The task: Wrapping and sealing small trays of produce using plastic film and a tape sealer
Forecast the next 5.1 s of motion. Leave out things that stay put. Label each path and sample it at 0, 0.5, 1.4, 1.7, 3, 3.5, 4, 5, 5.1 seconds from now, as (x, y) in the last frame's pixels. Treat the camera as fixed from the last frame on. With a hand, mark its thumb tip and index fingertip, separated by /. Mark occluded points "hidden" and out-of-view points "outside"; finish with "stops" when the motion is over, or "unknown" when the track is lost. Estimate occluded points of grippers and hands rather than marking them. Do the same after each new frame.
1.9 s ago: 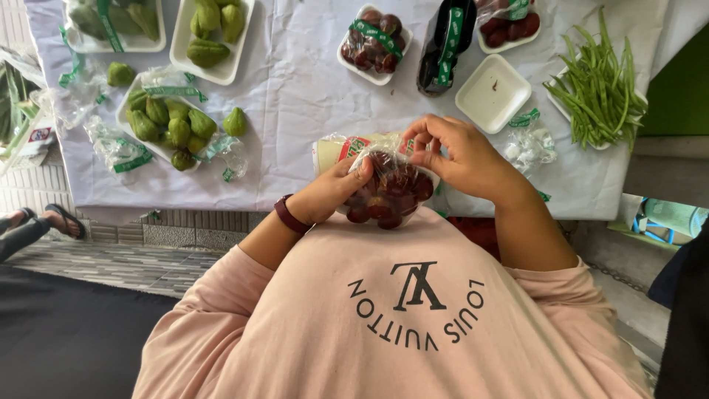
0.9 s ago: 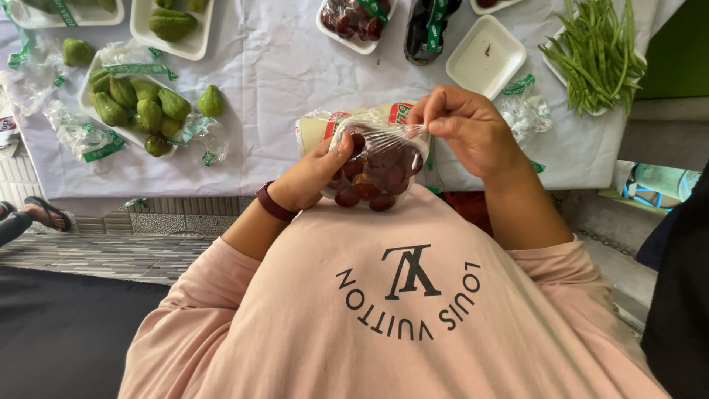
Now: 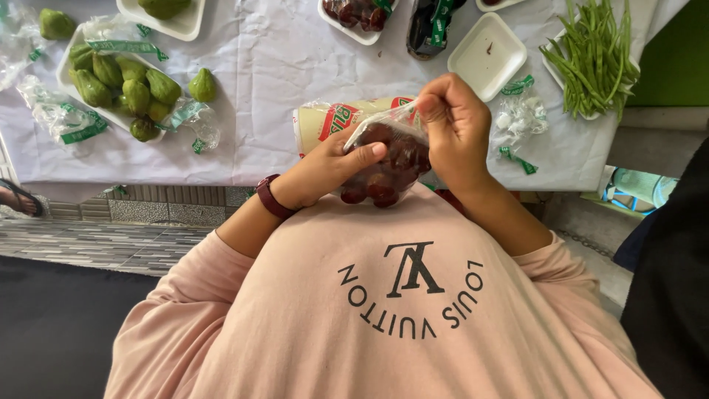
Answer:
white foam tray of red grapes: (383, 165) (387, 170) (378, 177) (388, 182) (373, 179) (362, 182) (378, 178) (336, 97) (335, 79)
Bliss cling film roll: (357, 122) (357, 122) (357, 122) (357, 122) (357, 122) (407, 111) (646, 181) (632, 156) (632, 156)
left hand: (381, 145)/(397, 126) (377, 156)/(392, 153) (394, 128)/(362, 144) (388, 119)/(361, 142) (347, 126)/(366, 104) (334, 134)/(363, 120) (348, 124)/(379, 126) (323, 68)/(346, 59) (325, 62)/(337, 46)
right hand: (424, 94)/(422, 112) (400, 89)/(406, 107) (380, 95)/(390, 113) (389, 107)/(394, 124) (402, 114)/(411, 102) (429, 108)/(441, 103) (688, 189)/(677, 202) (420, 162)/(414, 143) (425, 164)/(420, 146)

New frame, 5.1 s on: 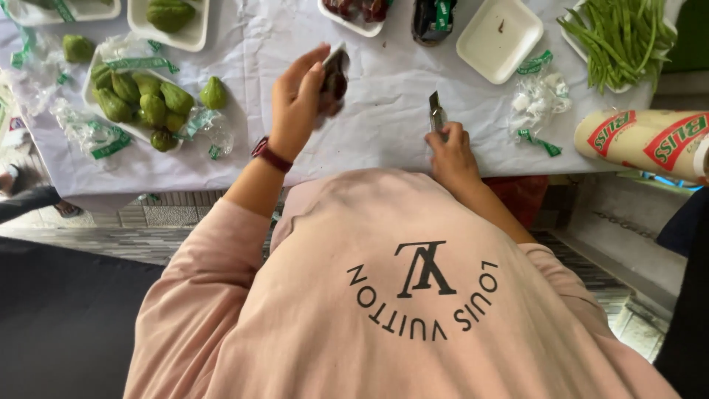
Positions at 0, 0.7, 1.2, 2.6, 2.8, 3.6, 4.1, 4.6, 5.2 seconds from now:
white foam tray of red grapes: (331, 84) (333, 84) (333, 84) (333, 84) (333, 84) (346, 86) (360, 83) stops
utility knife with green end: (438, 120) (459, 118) stops
strip of green printed tape: hidden hidden (456, 15) (456, 68) (457, 70) (453, 74) (446, 77) (443, 104) (437, 113)
left hand: (320, 68)/(332, 50) (414, 97)/(408, 58) (443, 36)/(439, 33) (431, 47)/(430, 46) (408, 101)/(381, 45) (332, 79)/(342, 78) (393, 45)/(392, 52) (438, 34)/(448, 51) (434, 55)/(432, 59)
right hand: (435, 157)/(428, 139) (450, 16)/(446, 21) (459, 48)/(455, 62) (464, 133)/(463, 143) (462, 133)/(462, 144) (456, 134)/(454, 146) (446, 141)/(447, 152) (439, 169)/(439, 183) (440, 167)/(441, 177)

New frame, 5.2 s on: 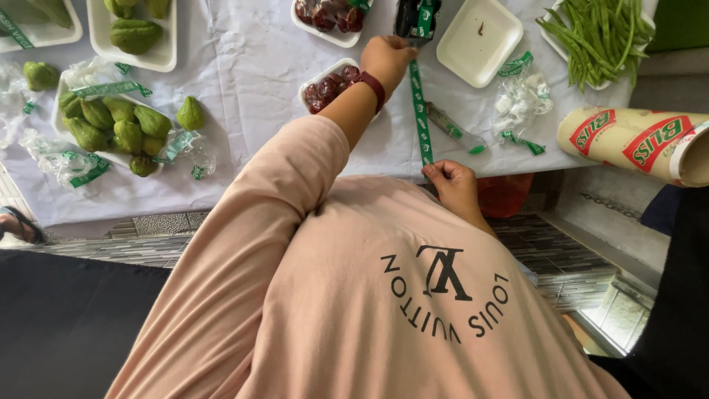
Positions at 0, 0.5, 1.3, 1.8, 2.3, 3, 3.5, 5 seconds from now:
white foam tray of red grapes: (333, 89) (333, 89) (333, 89) (329, 94) (332, 102) (379, 138) (395, 145) (386, 227)
strip of green printed tape: (420, 111) (341, 86) (332, 83) (333, 84) (327, 112) (351, 135) (362, 136) (369, 181)
left hand: (414, 50)/(412, 54) (329, 61)/(312, 26) (322, 65)/(309, 35) (322, 61)/(310, 44) (317, 72)/(311, 56) (337, 92)/(340, 77) (341, 91)/(343, 78) (362, 149)/(367, 134)
right hand: (426, 166)/(427, 176) (373, 138)/(372, 147) (357, 134)/(359, 144) (355, 129)/(360, 134) (370, 142)/(375, 143) (408, 159)/(414, 168) (441, 128)/(430, 123) (422, 143)/(401, 152)

